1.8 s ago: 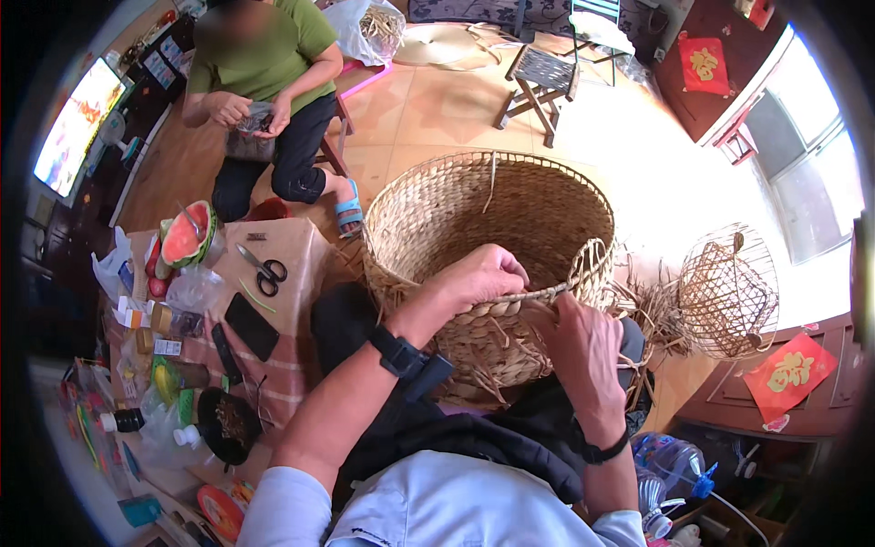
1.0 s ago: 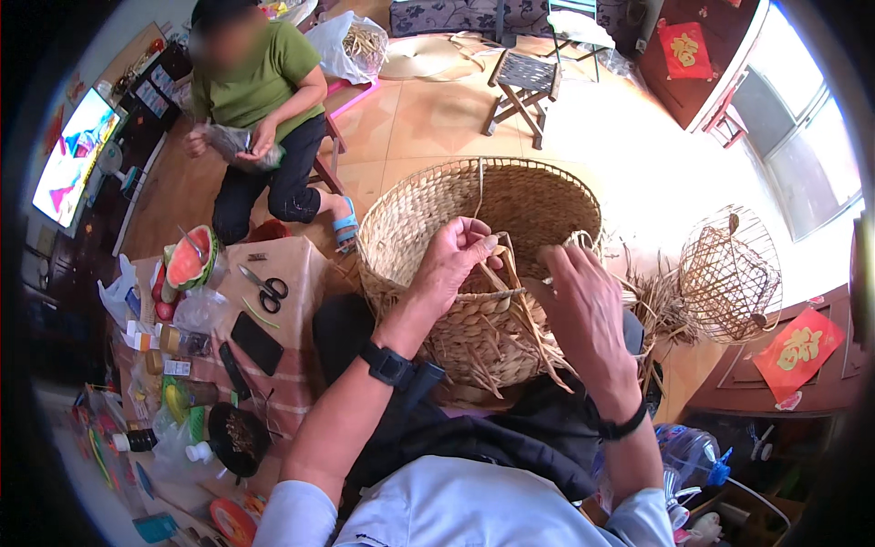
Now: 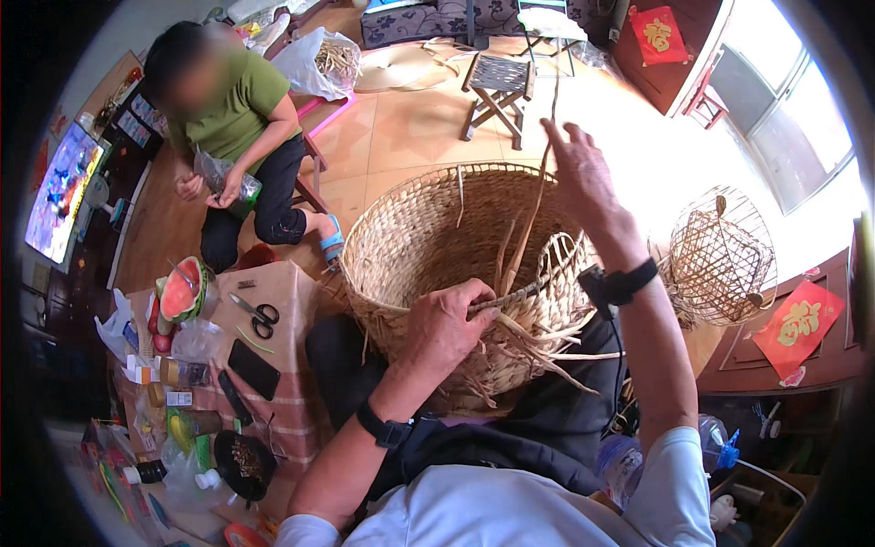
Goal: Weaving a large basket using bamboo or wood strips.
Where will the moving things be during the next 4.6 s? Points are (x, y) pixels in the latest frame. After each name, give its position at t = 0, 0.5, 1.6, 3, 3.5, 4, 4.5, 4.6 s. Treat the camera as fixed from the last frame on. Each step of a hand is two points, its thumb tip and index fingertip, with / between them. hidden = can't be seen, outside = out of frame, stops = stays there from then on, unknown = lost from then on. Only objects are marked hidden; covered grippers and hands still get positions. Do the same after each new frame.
bunch of dried weaving strips: (526, 232) (510, 306) (516, 320) (518, 322) (543, 361) (562, 321) (509, 343) (507, 343)
left hand: (492, 310)/(484, 298) (497, 309)/(495, 298) (499, 329)/(511, 305) (501, 312)/(502, 296) (499, 313)/(498, 299) (500, 313)/(497, 300) (510, 306)/(500, 297) (510, 306)/(499, 296)
right hand: (556, 161)/(538, 132) (520, 338)/(514, 304) (531, 337)/(529, 313) (526, 342)/(529, 336) (583, 416)/(577, 428) (613, 340)/(623, 332) (512, 369)/(515, 357) (509, 364)/(504, 357)

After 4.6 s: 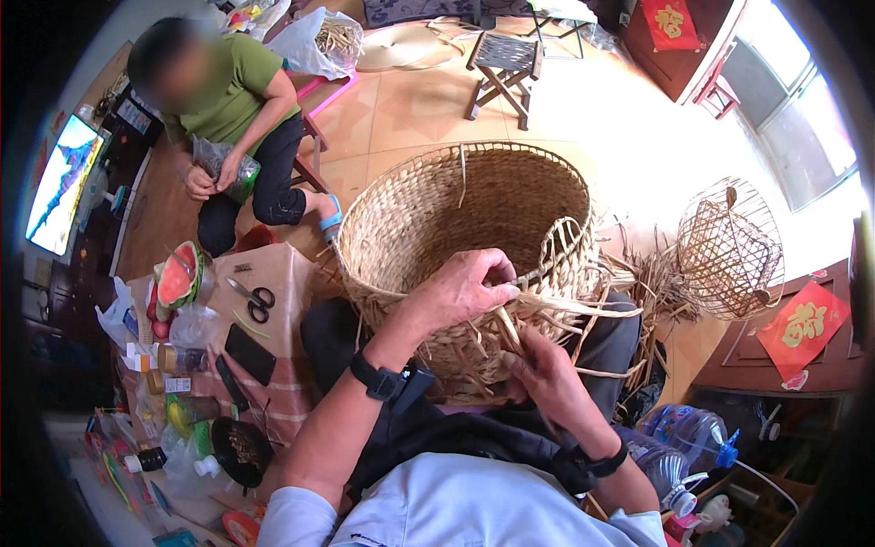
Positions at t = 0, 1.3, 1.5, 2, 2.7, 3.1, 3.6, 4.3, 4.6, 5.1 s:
bunch of dried weaving strips: (511, 331) (519, 315) (516, 317) (516, 318) (528, 289) (533, 290) (528, 290) (517, 280) (533, 290) (536, 290)
left hand: (516, 291)/(505, 280) (521, 289)/(512, 290) (521, 288)/(513, 288) (522, 287)/(515, 288) (525, 293)/(513, 290) (519, 289)/(513, 276) (524, 277)/(520, 291) (511, 263)/(504, 275) (517, 278)/(514, 274) (528, 278)/(522, 277)
right hand: (512, 352)/(508, 345) (515, 328)/(529, 321) (503, 330)/(518, 323) (511, 345)/(512, 334) (539, 296)/(544, 294) (534, 306)/(547, 295) (542, 296)/(549, 296) (537, 307)/(535, 298) (552, 320)/(546, 304) (553, 307)/(554, 291)

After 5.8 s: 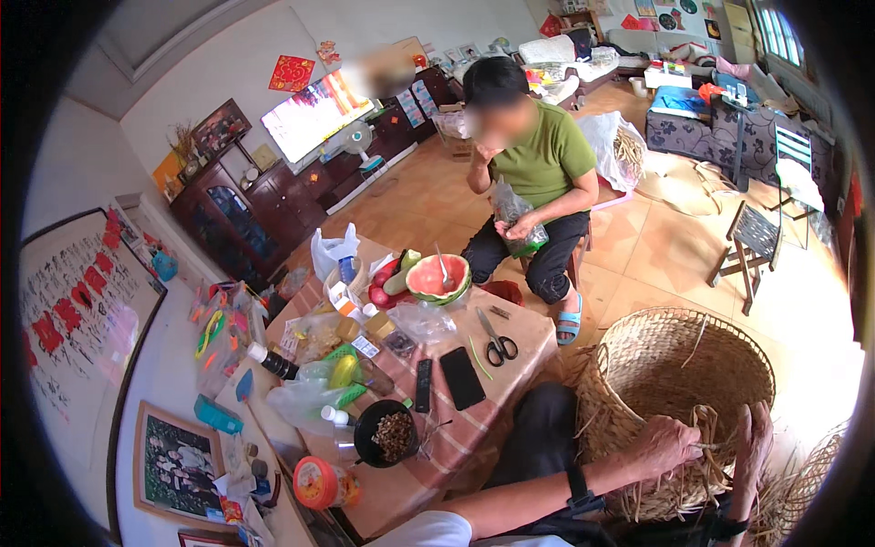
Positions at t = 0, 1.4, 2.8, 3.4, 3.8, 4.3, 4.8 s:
bunch of dried weaving strips: (707, 431) (686, 431) (743, 415) (703, 454) (703, 458) (696, 461) (693, 458)
left hand: (697, 453)/(680, 446) (674, 469)/(673, 451) (692, 453)/(692, 438) (691, 455)/(693, 440) (691, 453)/(697, 438) (683, 464)/(691, 451) (676, 457)/(686, 448)
right hand: (746, 411)/(749, 421) (684, 458)/(689, 436) (819, 379)/(824, 362) (702, 469)/(709, 459) (690, 482)/(698, 455) (696, 474)/(702, 456) (688, 474)/(698, 459)

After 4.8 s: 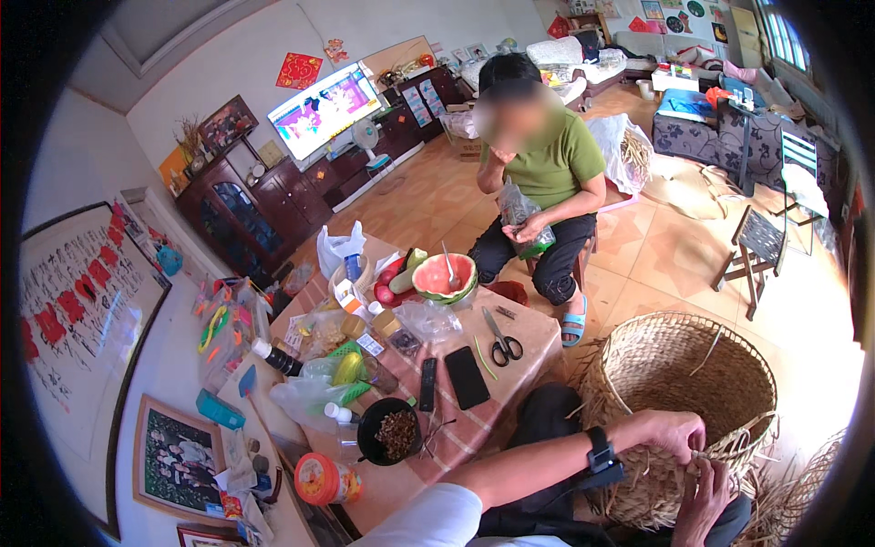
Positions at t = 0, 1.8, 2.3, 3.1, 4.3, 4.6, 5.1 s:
bunch of dried weaving strips: (697, 462) (690, 483) (701, 501) (719, 496) (699, 465) stops
left hand: (681, 461)/(691, 452) (684, 460)/(689, 446) (685, 466)/(687, 453) (703, 440)/(678, 450) (695, 465)/(686, 457) (691, 463)/(686, 450) (693, 456)/(686, 451)
right hand: (692, 478)/(703, 462) (690, 504)/(688, 507) outside/(704, 546) unknown

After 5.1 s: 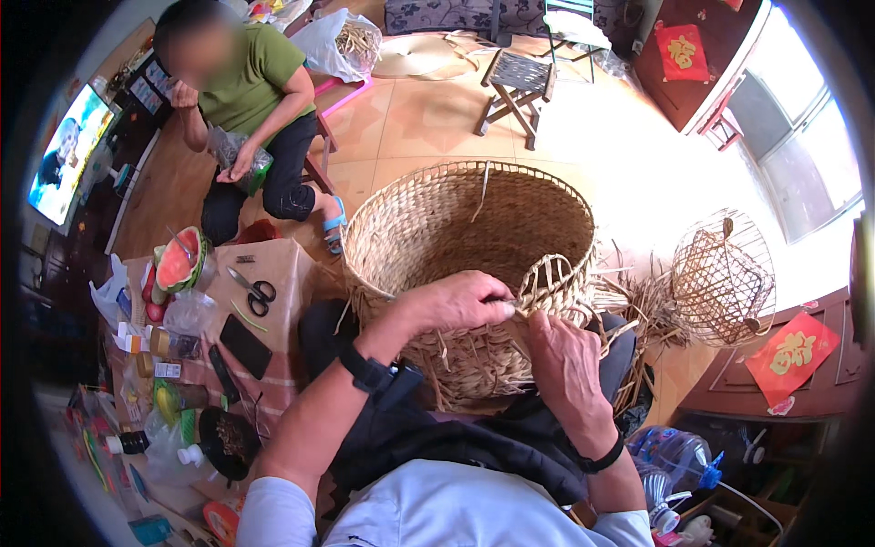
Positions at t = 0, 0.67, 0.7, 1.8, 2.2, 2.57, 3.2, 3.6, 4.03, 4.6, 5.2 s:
bunch of dried weaving strips: (521, 319) (513, 327) (513, 325) (482, 262) (469, 219) (519, 253) (501, 259) (493, 259) (484, 267) (453, 241) (511, 332)
left hand: (509, 307)/(500, 304) (495, 287)/(499, 295) (497, 290)/(502, 295) (487, 239)/(476, 232) (486, 242)/(470, 239) (502, 279)/(499, 295) (499, 270)/(505, 288) (500, 270)/(508, 287) (497, 261)/(503, 281) (449, 220)/(468, 227) (507, 294)/(507, 292)
right hand: (532, 332)/(540, 333) (527, 332)/(541, 337) (525, 329)/(538, 333) (494, 225)/(502, 221) (498, 177)/(483, 161) (555, 261)/(567, 268) (517, 328)/(507, 344) (499, 344)/(501, 334) (510, 342)/(512, 318) (530, 427)/(532, 418) (544, 363)/(548, 357)

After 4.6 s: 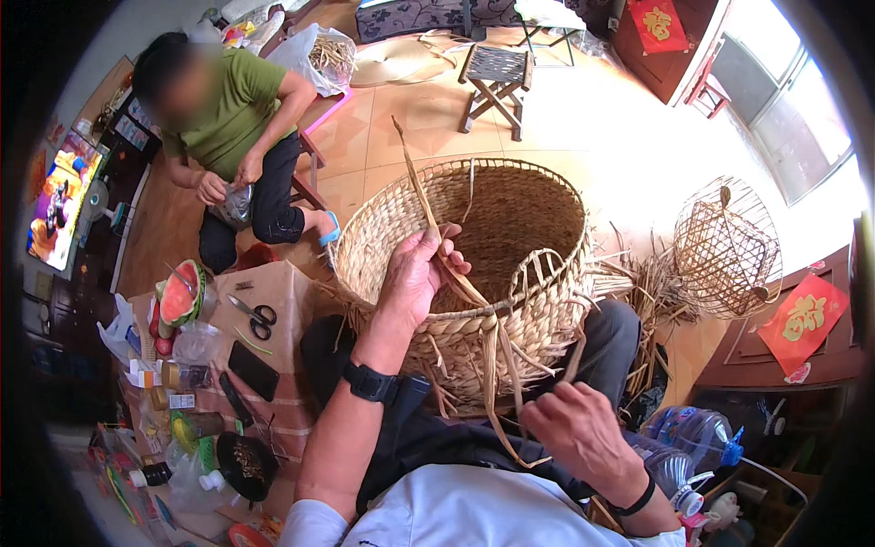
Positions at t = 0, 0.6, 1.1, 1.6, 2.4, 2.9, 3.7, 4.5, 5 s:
bunch of dried weaving strips: (440, 246) (510, 331) (509, 310) (547, 329) (552, 323) (555, 305) (537, 311) stops
left hand: (434, 226)/(455, 230) (501, 293)/(502, 291) (506, 303)/(514, 296) (513, 273)/(516, 292) (506, 314)/(498, 301) (509, 310)/(499, 300) (431, 284)/(418, 304) (366, 276)/(363, 298) (390, 244)/(386, 271)
right hand: (536, 426)/(537, 417) (547, 359)/(549, 353) (520, 331)/(524, 307) (579, 362)/(584, 358) (594, 339)/(605, 330) (587, 313)/(596, 310) (541, 240)/(559, 264) (466, 282)/(501, 294) (508, 240)/(528, 256)

